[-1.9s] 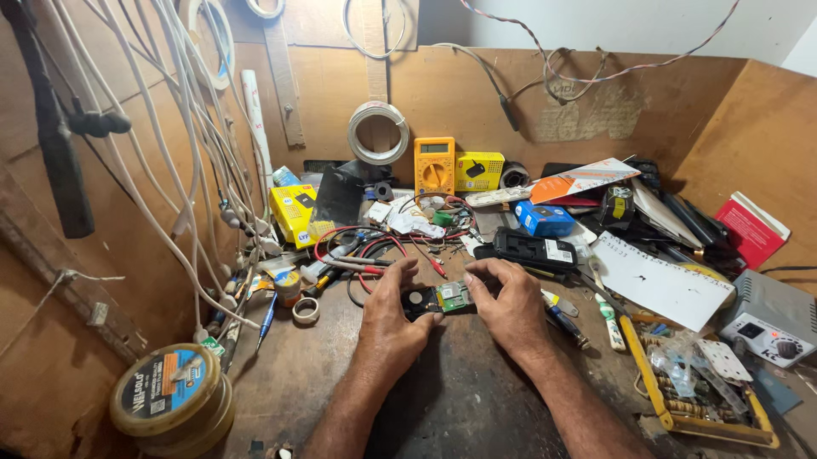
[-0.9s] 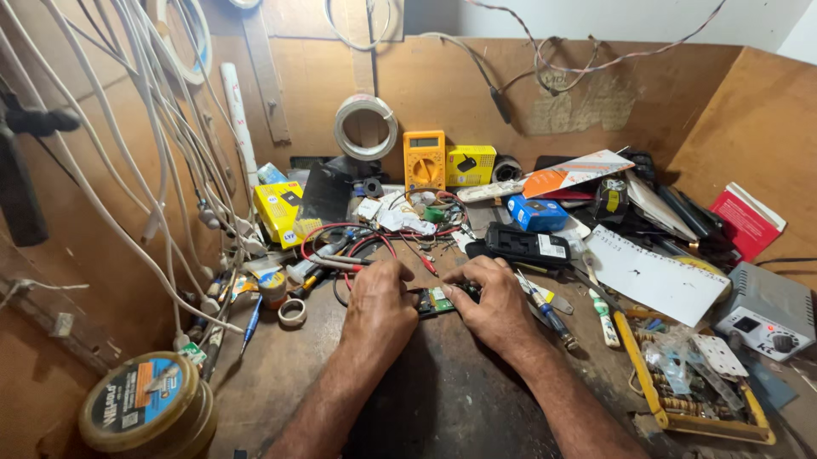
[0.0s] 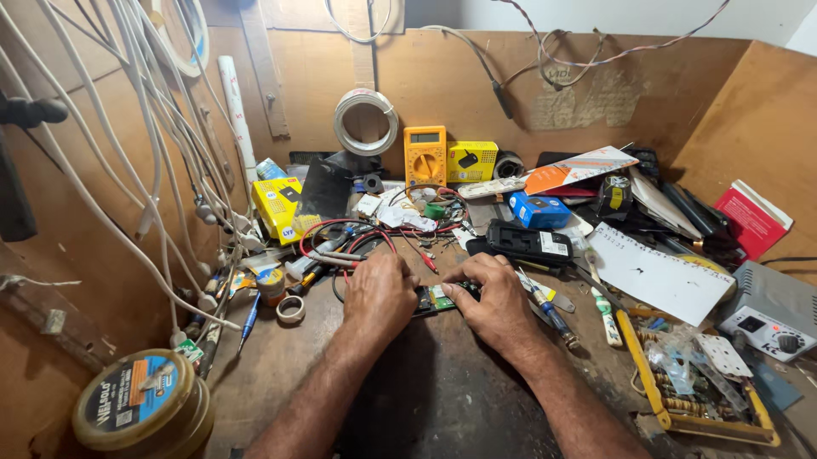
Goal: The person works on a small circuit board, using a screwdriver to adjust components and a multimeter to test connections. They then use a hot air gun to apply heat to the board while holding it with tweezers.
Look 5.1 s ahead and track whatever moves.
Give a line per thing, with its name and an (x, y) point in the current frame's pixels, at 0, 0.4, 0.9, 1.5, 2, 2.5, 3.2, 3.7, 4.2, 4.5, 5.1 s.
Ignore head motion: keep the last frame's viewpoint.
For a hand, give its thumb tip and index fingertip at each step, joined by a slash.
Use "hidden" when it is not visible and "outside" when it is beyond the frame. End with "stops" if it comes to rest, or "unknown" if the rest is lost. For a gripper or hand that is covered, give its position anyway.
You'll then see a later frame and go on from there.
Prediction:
small phone circuit board in black housing: (438, 297) (436, 297) (427, 297) (424, 297) (423, 297) (427, 299) (427, 302) (430, 308) (431, 310) (414, 313) (385, 318)
left hand: (415, 277)/(408, 281) (417, 300)/(407, 277) (413, 319)/(396, 256) (406, 314)/(390, 259) (402, 314)/(392, 261) (417, 317)/(396, 261) (422, 320)/(402, 271) (427, 330)/(407, 273) (437, 329)/(409, 270) (428, 319)/(399, 270) outside
right hand: (447, 289)/(451, 281) (447, 288)/(452, 280) (451, 278)/(453, 266) (440, 294)/(444, 272) (461, 274)/(459, 263) (474, 260)/(472, 250) (475, 257)/(474, 247) (484, 255)/(479, 247) (481, 259)/(474, 252) (469, 257)/(469, 246) (388, 292)/(389, 274)

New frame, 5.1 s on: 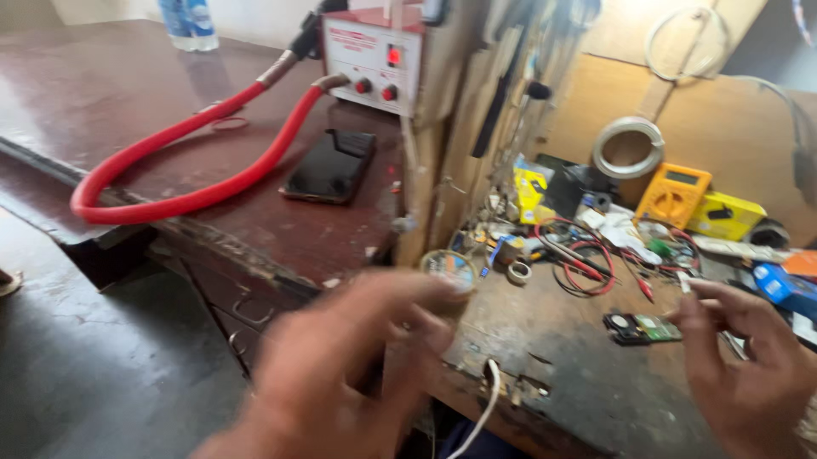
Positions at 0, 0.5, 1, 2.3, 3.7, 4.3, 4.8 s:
hot air gun with black handle and red hose: (310, 33) (310, 33) (329, 23) (305, 3) outside outside outside
left hand: (441, 331)/(443, 287) (278, 113)/(270, 90) (357, 93)/(312, 70) (434, 34)/(411, 22) (220, 7)/(209, 12) (186, 232)/(177, 181) outside/(641, 448)
right hand: (690, 307)/(695, 294) (287, 247)/(287, 189) (336, 193)/(346, 167) (345, 181)/(348, 143) (330, 177)/(322, 91) (339, 381)/(294, 360) outside/(688, 424)

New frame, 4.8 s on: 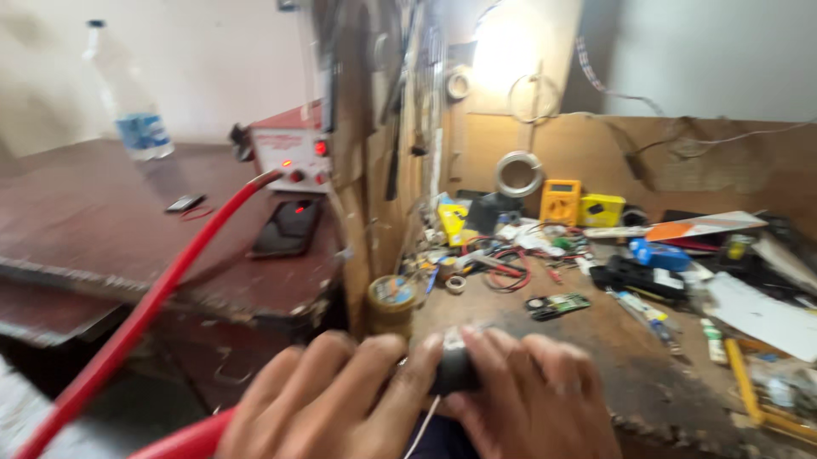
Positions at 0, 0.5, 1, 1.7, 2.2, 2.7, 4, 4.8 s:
hot air gun with black handle and red hose: (449, 367) (590, 208) (562, 202) (584, 220) (591, 217) (568, 217) (541, 247) (543, 252)
dark blue-handled screwdriver: (656, 328) (656, 328) (656, 328) (656, 328) (647, 329) (638, 330) (601, 326) (614, 326)
left hand: (396, 402)/(416, 334) (578, 247)/(534, 216) (556, 210)/(555, 213) (571, 207)/(569, 233) (562, 209)/(558, 235) (539, 224)/(533, 211) (549, 255)/(531, 242) (551, 256)/(531, 243)
right hand: (455, 389)/(471, 327) (564, 241)/(574, 206) (621, 259)/(627, 249) (620, 271)/(625, 268) (647, 272)/(652, 274) (625, 337)/(644, 336) (592, 332)/(596, 325) (602, 333)/(606, 325)

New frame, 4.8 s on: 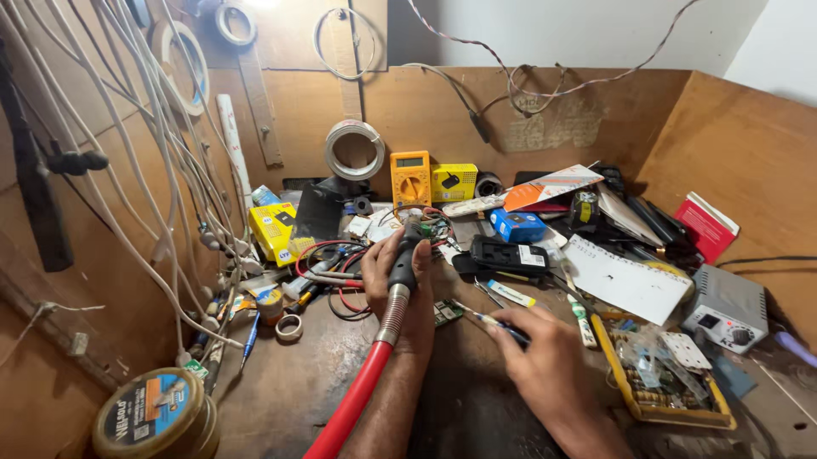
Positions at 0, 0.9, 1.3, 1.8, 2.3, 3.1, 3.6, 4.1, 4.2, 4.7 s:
hot air gun with black handle and red hose: (407, 258) (368, 254) (424, 254) (432, 250) (418, 242) (431, 239) (424, 242) (421, 239) (436, 250) (434, 245)
dark blue-handled screwdriver: (504, 329) (537, 316) (525, 308) (531, 314) (535, 313) (541, 316) (542, 319) stops
left hand: (425, 245)/(399, 230) (372, 206)/(384, 238) (448, 192)/(443, 241) (448, 193)/(449, 235) (438, 187)/(440, 228) (460, 190)/(458, 230) (454, 192)/(453, 229) (446, 190)/(449, 227) (455, 197)/(454, 233) (457, 192)/(456, 227)
right hand: (492, 329)/(495, 316) (511, 306)/(533, 294) (512, 308)/(524, 304) (510, 305)/(523, 294) (514, 302)/(528, 300) (519, 301)/(531, 302) stops

